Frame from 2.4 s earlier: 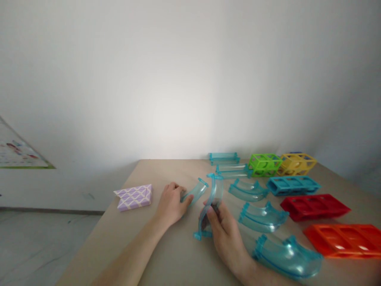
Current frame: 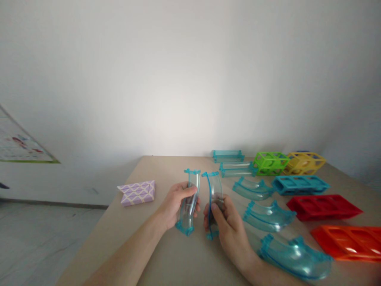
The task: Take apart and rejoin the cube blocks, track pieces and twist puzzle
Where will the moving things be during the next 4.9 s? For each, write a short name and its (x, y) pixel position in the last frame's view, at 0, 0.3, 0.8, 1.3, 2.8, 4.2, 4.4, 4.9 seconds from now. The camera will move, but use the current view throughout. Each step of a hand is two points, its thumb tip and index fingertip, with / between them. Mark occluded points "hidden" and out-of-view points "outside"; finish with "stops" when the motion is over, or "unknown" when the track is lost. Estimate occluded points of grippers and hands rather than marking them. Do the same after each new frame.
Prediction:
clear blue narrow track piece: (189, 202) (192, 204) (189, 202) hidden (196, 214) (191, 196) (194, 192) (192, 168)
clear blue narrow track piece: (214, 204) (214, 203) (213, 206) (216, 216) hidden (201, 197) (203, 194) (202, 169)
right hand: (212, 201)/(212, 202) (210, 203)/(211, 204) (208, 211)/(205, 207) (219, 199)/(206, 203) unknown

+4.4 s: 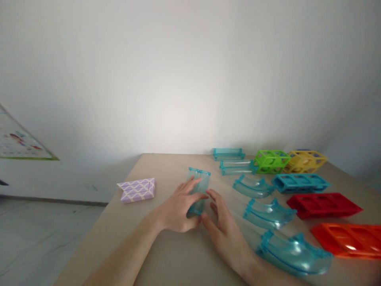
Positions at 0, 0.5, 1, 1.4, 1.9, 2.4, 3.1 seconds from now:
clear blue narrow track piece: (194, 190) (193, 166) (196, 162) stops
clear blue narrow track piece: (203, 191) (202, 166) (206, 162) stops
purple and white twist puzzle: (138, 190) (138, 190) (138, 190) (137, 190) (202, 199) (207, 199) (212, 199)
left hand: (197, 217)/(209, 193) (210, 183)/(208, 170) (207, 179)/(207, 163) (155, 190)/(152, 177) (218, 206)/(208, 186) (221, 210)/(205, 184) (218, 212)/(211, 188)
right hand: (205, 212)/(207, 192) (207, 225)/(199, 204) (207, 226)/(196, 212) (200, 241)/(189, 244) (200, 264)/(188, 268) (200, 259)/(186, 263) (200, 256)/(187, 262)

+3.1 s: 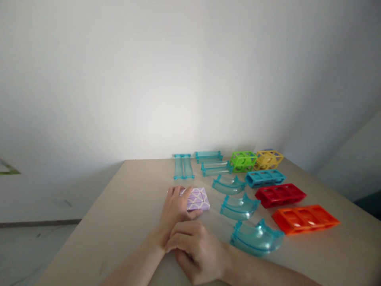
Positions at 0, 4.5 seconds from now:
left hand: (199, 211)/(193, 189) (174, 187)/(174, 182)
right hand: (179, 252)/(166, 259) (322, 261)/(315, 245)

